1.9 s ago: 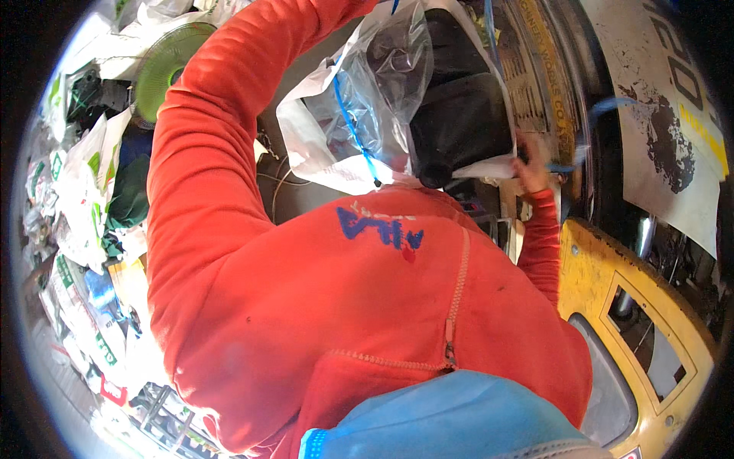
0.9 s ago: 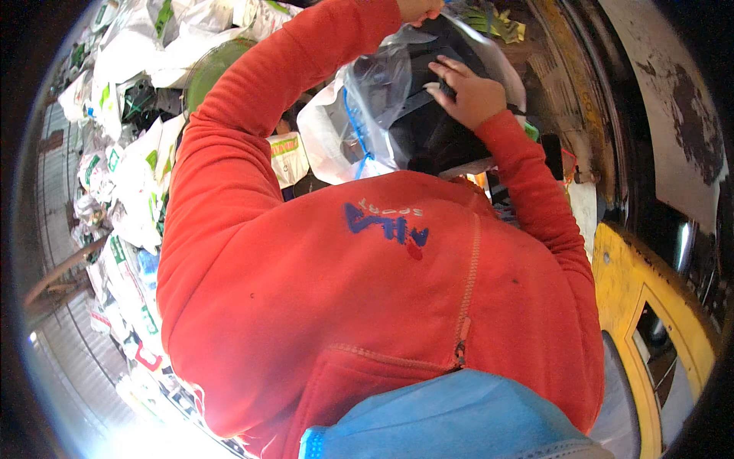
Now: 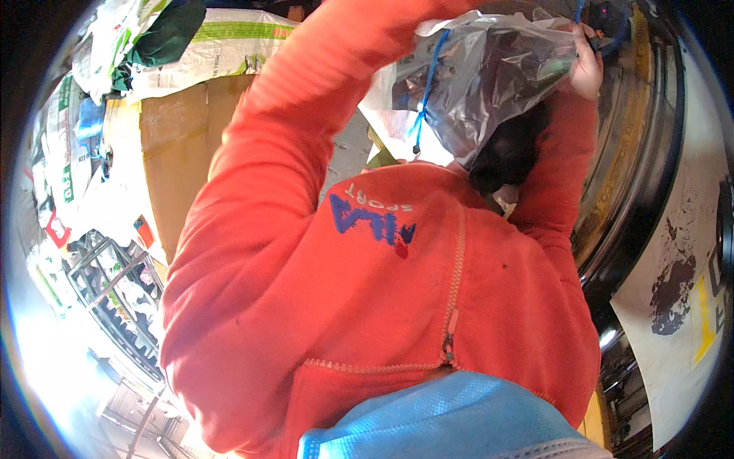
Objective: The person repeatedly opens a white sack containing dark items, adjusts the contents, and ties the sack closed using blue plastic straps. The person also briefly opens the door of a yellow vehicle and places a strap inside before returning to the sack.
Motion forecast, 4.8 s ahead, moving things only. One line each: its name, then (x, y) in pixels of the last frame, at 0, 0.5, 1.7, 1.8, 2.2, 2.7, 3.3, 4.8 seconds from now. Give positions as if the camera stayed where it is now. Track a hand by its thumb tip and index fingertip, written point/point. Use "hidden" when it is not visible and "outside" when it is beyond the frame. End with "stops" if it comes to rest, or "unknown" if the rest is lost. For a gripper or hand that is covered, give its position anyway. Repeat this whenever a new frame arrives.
white woven sack: (424, 103) (431, 87) (498, 109) stops
clear plastic bag of dark parts: (482, 86) (484, 80) (508, 85) (517, 85) (516, 80) (519, 56) (508, 52) (517, 64)
blue plastic strap: (580, 17) (593, 26) (599, 56) (600, 52) (604, 57) (575, 51) hidden (584, 50)
small dark pointed tool: (574, 49) (574, 68) (581, 78) (586, 79) (594, 76) (595, 73) hidden (595, 77)
left hand: outside (430, 81)/(420, 78) (519, 56)/(526, 38) (525, 48)/(528, 37) (560, 76)/(553, 67) (490, 98)/(490, 85) (471, 88)/(474, 74) (531, 130)/(555, 113)
right hand: (575, 33)/(567, 25) (596, 46)/(585, 34) (607, 78)/(600, 62) (608, 75)/(594, 65) (611, 70)/(596, 61) (611, 61)/(601, 65) (607, 57)/(599, 56) (610, 53)/(600, 50)

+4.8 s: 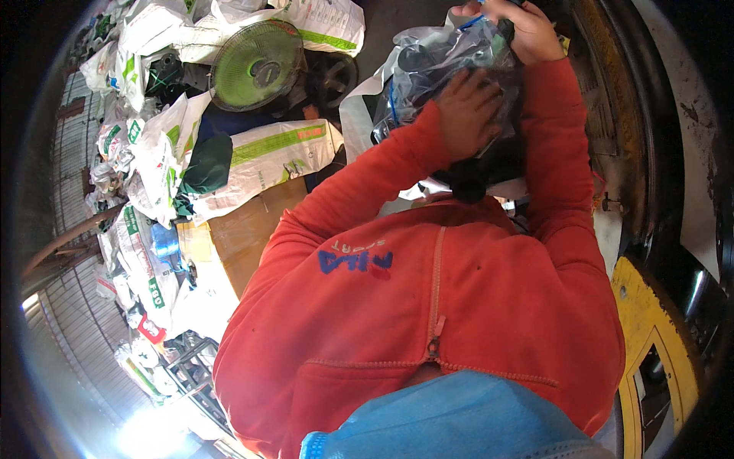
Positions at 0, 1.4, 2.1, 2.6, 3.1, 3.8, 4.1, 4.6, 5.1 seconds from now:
white woven sack: (430, 120) (430, 120) (430, 120) (430, 120) (430, 120) (430, 120) (476, 127) (468, 145) (466, 161)
clear plastic bag of dark parts: (442, 75) (447, 127) (465, 110) (478, 111) (448, 104) (460, 107) (466, 97) (465, 96) (456, 95)
blue plastic strap: (476, 16) (499, 20) (491, 44) (482, 55) (466, 51) (497, 79) (533, 111) (547, 130) (548, 146)
small dark pointed tool: (505, 30) hidden (523, 128) (579, 166) (577, 164) (575, 161) (541, 196) (538, 160) (548, 209)
left hand: (496, 121)/(505, 90) (500, 40)/(492, 44) (493, 75)/(493, 93) (482, 79)/(486, 96) (468, 73)/(473, 91) (492, 112)/(485, 117) (501, 129)/(494, 125) (519, 145)/(506, 136) (514, 152)/(509, 142)
right hand: outside/(485, 3) (447, 93)/(474, 51) (505, 130)/(525, 121) (553, 147)/(574, 140) (477, 127)/(487, 96) (554, 155)/(570, 136) (526, 187)/(526, 196) (523, 149)/(516, 152) (531, 198)/(541, 189)

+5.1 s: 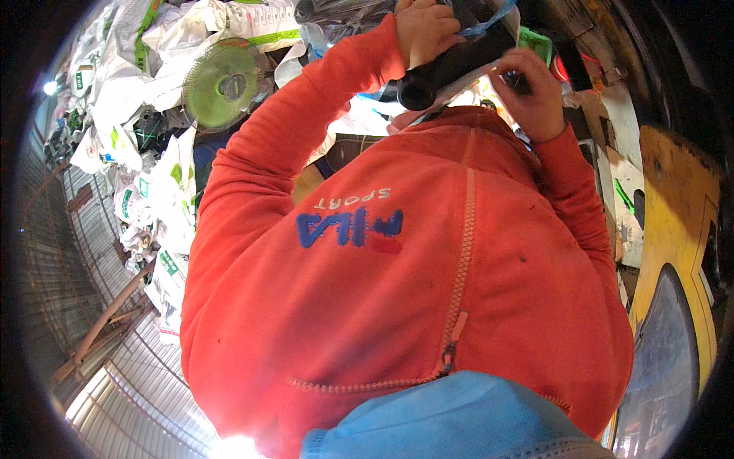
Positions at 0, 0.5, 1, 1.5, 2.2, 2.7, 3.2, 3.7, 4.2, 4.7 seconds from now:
white woven sack: (401, 69) (413, 52) (411, 54) (407, 68) (416, 53) (420, 55) (417, 54) (424, 44) (418, 37) (417, 34)
clear plastic bag of dark parts: (367, 17) (370, 5) (375, 6) (374, 3) (379, 4) (378, 3) (373, 3) (380, 6) (388, 2) (379, 9)
blue plastic strap: (489, 22) (490, 19) (488, 9) (484, 23) (497, 24) (498, 25) (497, 27) (502, 35) (505, 47) (505, 53)
small dark pointed tool: (515, 80) (478, 68) (482, 58) (492, 83) (495, 70) (493, 77) (487, 83) (549, 117) (569, 64) hidden
left hand: (455, 42)/(446, 36) (455, 49)/(447, 43) (463, 71)/(446, 45) (469, 55)/(448, 35) (480, 63)/(456, 37) (479, 59)/(461, 46) (480, 59)/(465, 43) (476, 67)/(453, 51) (473, 77)/(454, 65) (479, 76)/(458, 63)
right hand: (488, 75)/(496, 62) (476, 71)/(471, 62) (474, 61)/(475, 51) (489, 88)/(491, 81) (489, 70)/(490, 67) (487, 74)/(488, 67) (481, 81)/(482, 75) (547, 120)/(549, 112) (569, 64)/(573, 60) (517, 67)/(525, 44)

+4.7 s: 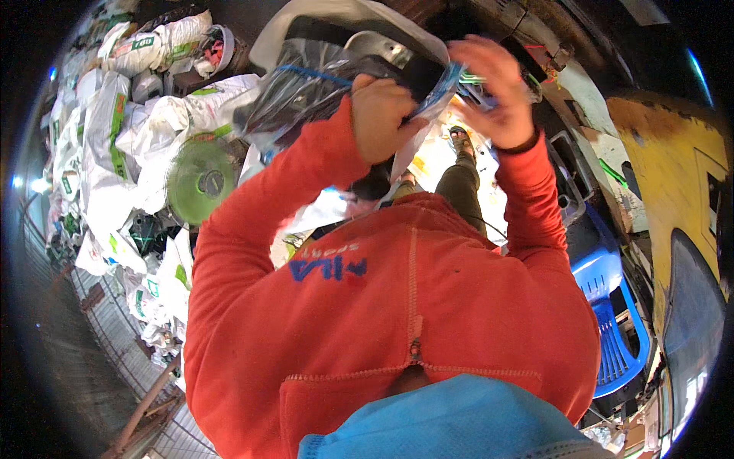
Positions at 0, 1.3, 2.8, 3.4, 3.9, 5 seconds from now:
white woven sack: (356, 98) (335, 158) (355, 142) (353, 142) (342, 160) (354, 156)
clear plastic bag of dark parts: (304, 92) (317, 130) (314, 138) (316, 148) (313, 148) (314, 174)
blue plastic strap: (442, 90) (432, 43) (360, 58) (374, 47) (389, 36) hidden
left hand: (424, 127)/(399, 119) (315, 72)/(327, 78) (337, 82)/(345, 83) (347, 67)/(356, 72) (354, 66)/(359, 68) (354, 79)/(361, 80)
right hand: (460, 99)/(459, 71) (454, 97)/(436, 91) (457, 113)/(456, 105) (471, 105)/(472, 104) (444, 130)/(436, 122) (476, 123)/(475, 120)

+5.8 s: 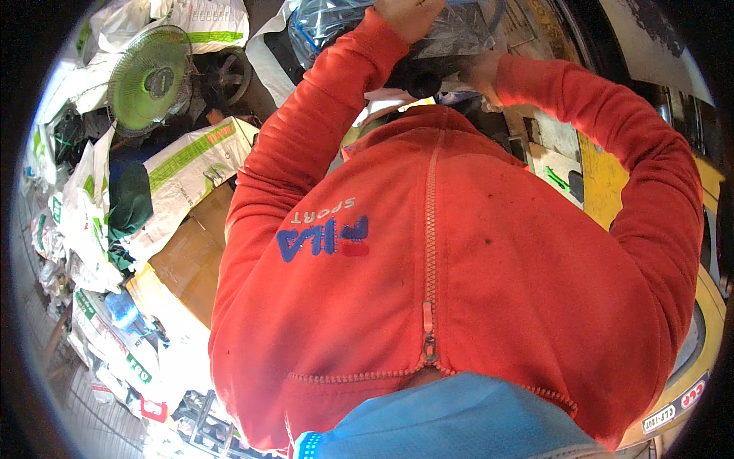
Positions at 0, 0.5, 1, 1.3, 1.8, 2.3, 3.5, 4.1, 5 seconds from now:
clear plastic bag of dark parts: (384, 29) (408, 20) (415, 18) (409, 10) outside outside stops
blue plastic strap: (493, 17) (474, 8) (480, 43) (507, 88) (516, 92) (542, 103) (545, 13) outside (499, 15)
left hand: (436, 6)/(425, 9) outside/(425, 8) (412, 2)/(414, 9) (420, 28)/(411, 29) (435, 32)/(431, 29) (510, 98)/(518, 92) outside/(503, 10) unknown
right hand: (486, 89)/(475, 84) (472, 81)/(463, 71) (459, 84)/(455, 84) (570, 132)/(562, 124) (613, 138)/(597, 137) (668, 121)/(650, 123) (468, 59)/(454, 52) (485, 28)/(473, 27) (494, 32)/(485, 29)

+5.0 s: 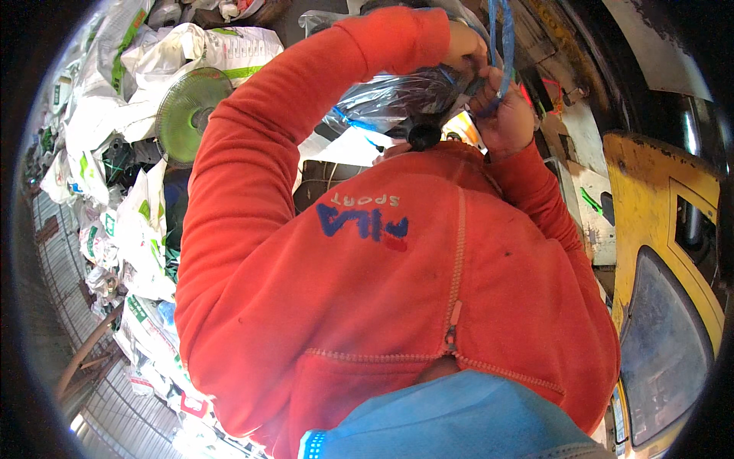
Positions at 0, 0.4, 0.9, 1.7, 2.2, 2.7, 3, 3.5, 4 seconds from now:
clear plastic bag of dark parts: (390, 80) (390, 80) (390, 80) (389, 51) (374, 20) (352, 20) (357, 22) (349, 18) (342, 20)
blue plastic strap: (501, 46) (495, 8) (439, 31) (478, 61) (499, 54) stops
yellow machine door with window: (659, 304) (659, 304) (659, 304) (659, 304) (659, 304) (687, 246) (689, 160) hidden hidden
left hand: (469, 71)/(474, 69) (473, 49)/(470, 39) (437, 53)/(456, 53) (357, 3)/(356, 19) outside/(334, 14) (296, 8)/(307, 24) (301, 15)/(312, 32) (290, 33)/(309, 39) (317, 42)/(306, 42)
right hand: (494, 71)/(484, 70) (490, 73)/(479, 73) (459, 75)/(445, 67) (551, 373)/(556, 366) (597, 406)/(600, 401) (626, 392)/(625, 387) (645, 368)/(642, 358) (662, 269)/(666, 262) unknown

